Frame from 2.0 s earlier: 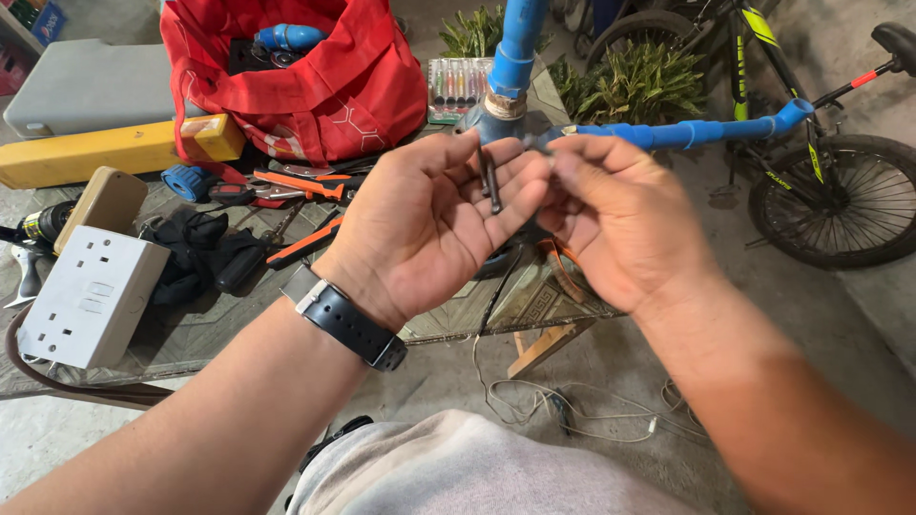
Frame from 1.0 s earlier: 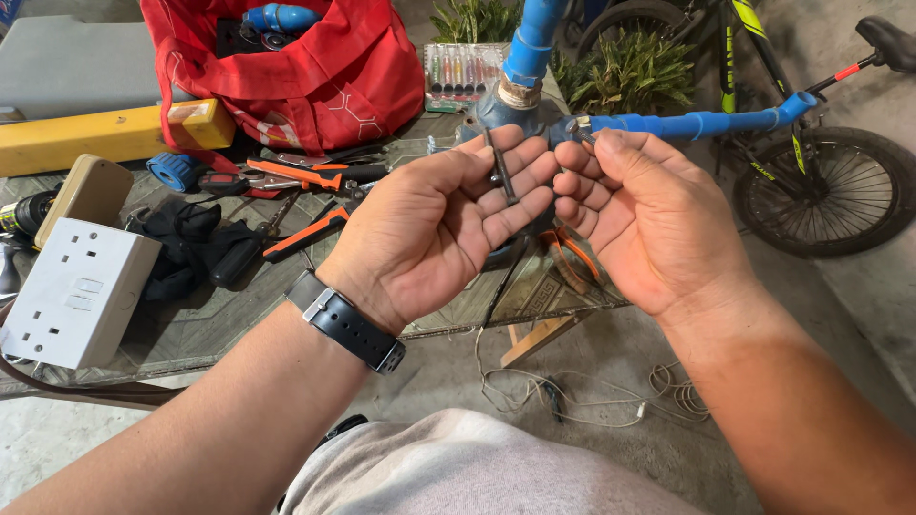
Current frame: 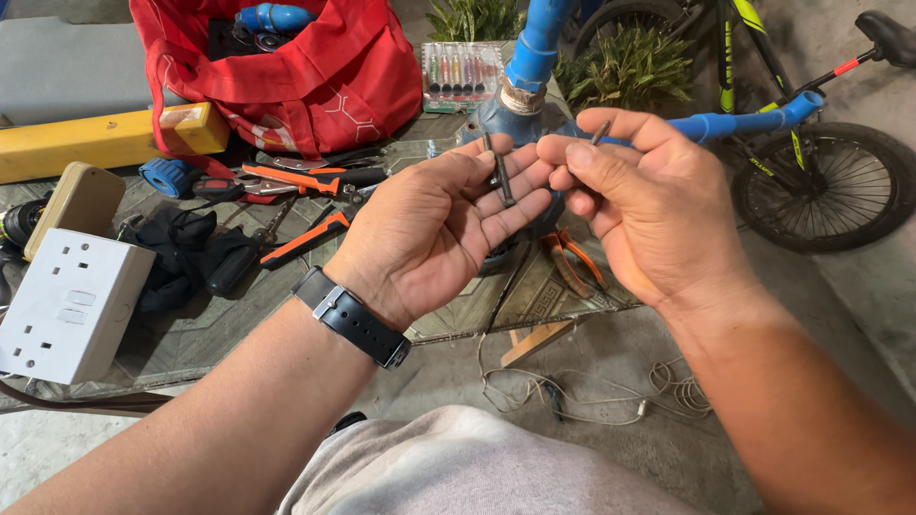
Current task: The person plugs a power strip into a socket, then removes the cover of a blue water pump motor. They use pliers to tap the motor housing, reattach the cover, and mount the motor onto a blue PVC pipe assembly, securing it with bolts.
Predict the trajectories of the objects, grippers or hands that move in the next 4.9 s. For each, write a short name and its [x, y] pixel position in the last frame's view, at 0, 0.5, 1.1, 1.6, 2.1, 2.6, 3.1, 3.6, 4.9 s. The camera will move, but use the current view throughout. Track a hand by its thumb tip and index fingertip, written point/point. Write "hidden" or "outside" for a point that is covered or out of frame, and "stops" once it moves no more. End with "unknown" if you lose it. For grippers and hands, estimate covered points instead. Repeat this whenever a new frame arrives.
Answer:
dark metal bolt: [597, 136] [579, 144] [568, 148] [553, 150] [540, 155] [519, 132] [501, 112] [485, 96] hidden
dark metal bolt: [502, 177] [502, 176] [508, 179] [503, 188] [479, 213] hidden hidden hidden [503, 214]
dark metal bolt: [488, 154] [482, 155] [483, 160] [481, 165] hidden hidden hidden hidden [484, 211]
left hand: [482, 157]/[505, 143] [477, 154]/[498, 142] [479, 155]/[492, 149] [478, 158]/[487, 158] [474, 181]/[483, 171] [503, 172]/[494, 124] [490, 112]/[488, 107] [490, 110]/[481, 111] [474, 182]/[488, 159]
right hand: [584, 151]/[586, 119] [588, 144]/[567, 130] [575, 151]/[551, 132] [568, 156]/[557, 133] [560, 155]/[556, 147] [549, 138]/[538, 135] [537, 148]/[524, 132] [639, 124]/[636, 109] [508, 232]/[519, 208]

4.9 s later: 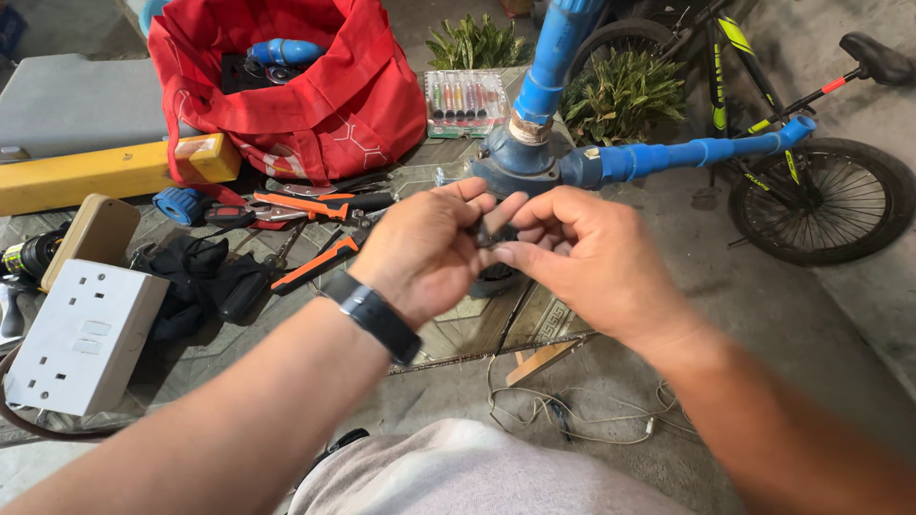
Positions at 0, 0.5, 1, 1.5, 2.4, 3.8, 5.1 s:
dark metal bolt: [501, 236] [540, 202] [563, 163] hidden hidden hidden hidden
dark metal bolt: [482, 233] [472, 242] [462, 251] hidden hidden hidden hidden
left hand: [472, 206]/[484, 183] [516, 185]/[528, 177] [476, 207]/[490, 200] [450, 188]/[450, 166] [505, 84]/[508, 64] [468, 178]/[489, 122] [514, 190]/[505, 125]
right hand: [506, 254]/[516, 230] [551, 215]/[549, 196] [575, 163]/[585, 153] [559, 170]/[564, 143] [573, 188]/[573, 157] [568, 102]/[564, 106] [530, 110]/[520, 104]

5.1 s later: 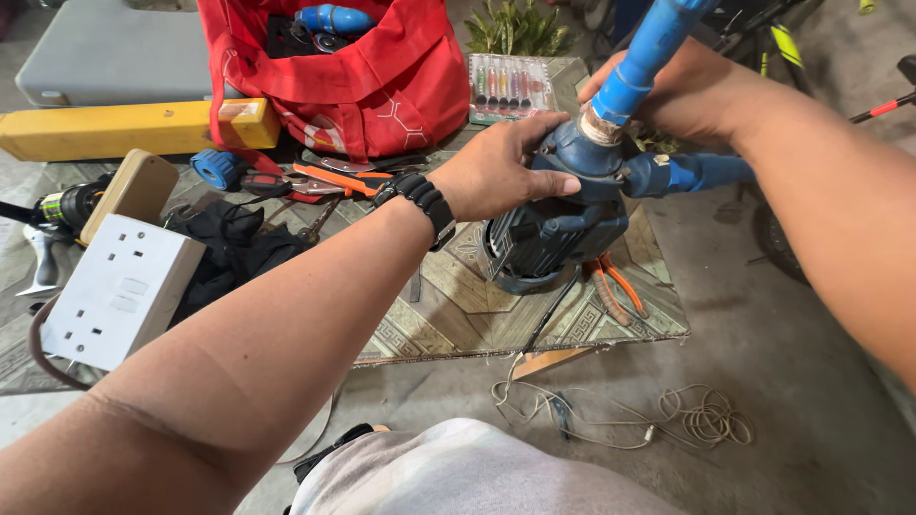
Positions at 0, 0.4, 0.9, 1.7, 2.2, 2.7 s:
left hand: [574, 189]/[569, 118] [571, 188]/[572, 121] [565, 186]/[570, 125] [435, 297]/[424, 299] [353, 273]/[327, 268] [342, 282]/[318, 280]
right hand: [600, 105]/[589, 98] [604, 118]/[608, 113] [599, 110]/[591, 110] [587, 111]/[595, 115] [601, 121]/[617, 121] [613, 106]/[607, 106]

